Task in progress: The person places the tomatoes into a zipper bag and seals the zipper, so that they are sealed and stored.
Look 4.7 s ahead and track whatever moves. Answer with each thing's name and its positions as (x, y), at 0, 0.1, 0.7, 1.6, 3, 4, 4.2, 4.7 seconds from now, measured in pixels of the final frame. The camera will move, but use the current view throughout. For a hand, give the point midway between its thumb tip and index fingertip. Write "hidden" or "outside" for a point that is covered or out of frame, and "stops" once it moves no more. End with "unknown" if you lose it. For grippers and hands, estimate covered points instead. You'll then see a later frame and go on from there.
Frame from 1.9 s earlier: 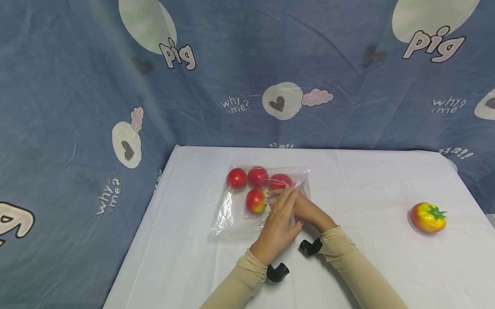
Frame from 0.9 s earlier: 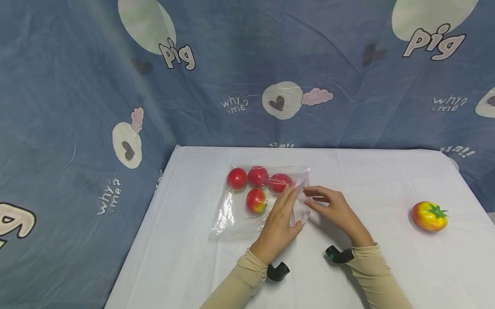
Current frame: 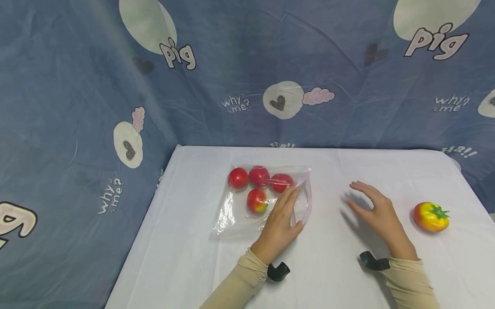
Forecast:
yellow-red tomato with green stem: (431, 217) (431, 217) (431, 217) (431, 217) (433, 217) (390, 208) (380, 208) (357, 205)
right hand: (341, 194) (346, 194) (370, 198) (405, 202) (424, 211) (378, 203) (368, 203) (345, 203)

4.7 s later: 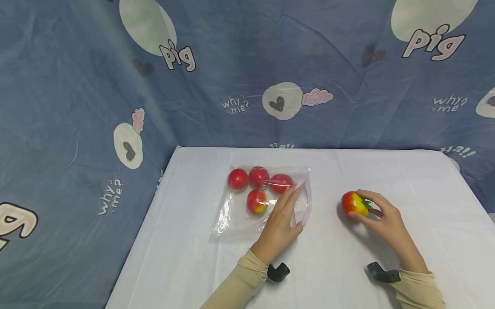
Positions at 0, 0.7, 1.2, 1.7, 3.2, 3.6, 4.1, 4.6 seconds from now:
yellow-red tomato with green stem: (356, 205) (330, 204) (315, 204) (303, 204) (295, 206) (286, 203) (279, 201) (273, 202)
right hand: (345, 203) (320, 201) (304, 202) (292, 201) (290, 203) (285, 204) stops

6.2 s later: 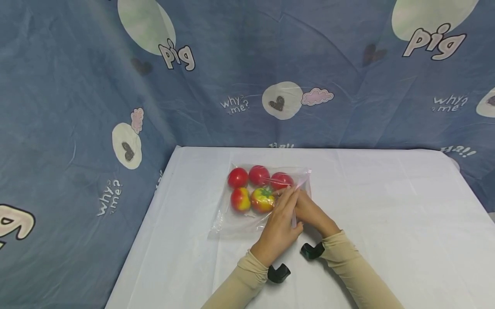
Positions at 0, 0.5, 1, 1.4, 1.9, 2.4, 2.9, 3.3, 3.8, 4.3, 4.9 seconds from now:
left hand: (292, 205) (292, 205) (293, 205) (296, 207) (302, 209) (297, 203) (285, 192) (279, 178) (278, 164) (282, 164) (296, 168)

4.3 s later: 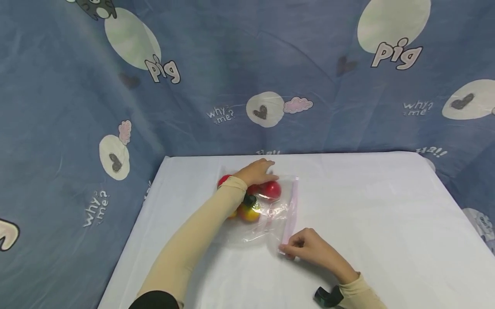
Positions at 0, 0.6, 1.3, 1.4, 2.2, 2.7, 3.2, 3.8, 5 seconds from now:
clear zipper bag: (250, 209) (250, 209) (250, 209) (250, 209) (248, 209) (247, 213) (258, 217) (268, 219) (273, 216)
yellow-red tomato with green stem: (249, 210) (249, 210) (249, 210) (249, 210) (247, 209) (243, 209) (252, 215) (267, 222) (274, 224)
red and yellow tomato: (231, 214) hidden hidden hidden hidden (226, 220) (241, 234) (269, 248) (279, 246)
red tomato: (225, 183) (225, 183) (225, 183) (225, 183) (220, 186) (219, 202) (218, 220) (238, 245) (249, 250)
red tomato: (244, 181) (244, 181) (244, 181) (244, 181) (241, 189) (238, 194) (234, 201) (242, 218) (246, 221)
red tomato with yellow top: (270, 190) (270, 190) (270, 190) (270, 190) (265, 190) (256, 191) (255, 192) (256, 198) (261, 202)
left hand: (269, 170) (282, 173) (288, 176) (287, 177) (276, 169) (264, 162) (247, 159) (227, 168) (220, 171)
right hand: (278, 252) (276, 252) (276, 252) (276, 252) (280, 246) (289, 233) (304, 205) (309, 178) (306, 168)

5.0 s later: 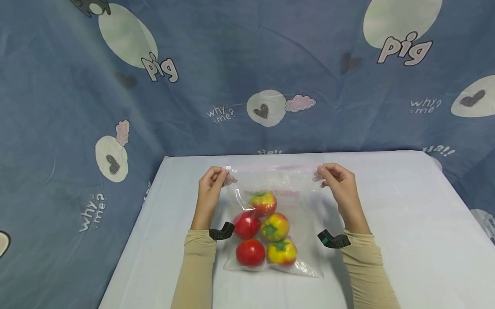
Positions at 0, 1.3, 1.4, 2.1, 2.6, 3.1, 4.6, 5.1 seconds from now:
right hand: (309, 169) (312, 169) (312, 169) (318, 161) (286, 154) (248, 152) (226, 168) (226, 170)

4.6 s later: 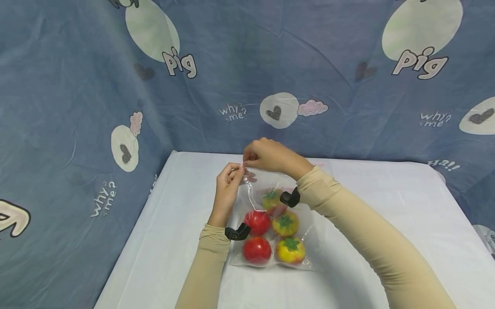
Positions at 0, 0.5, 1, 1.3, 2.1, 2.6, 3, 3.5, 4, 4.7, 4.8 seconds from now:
right hand: (238, 166) (237, 167) (236, 169) (236, 169) (238, 168) (242, 168) (247, 169) (247, 170) (245, 171) (249, 172) (250, 172)

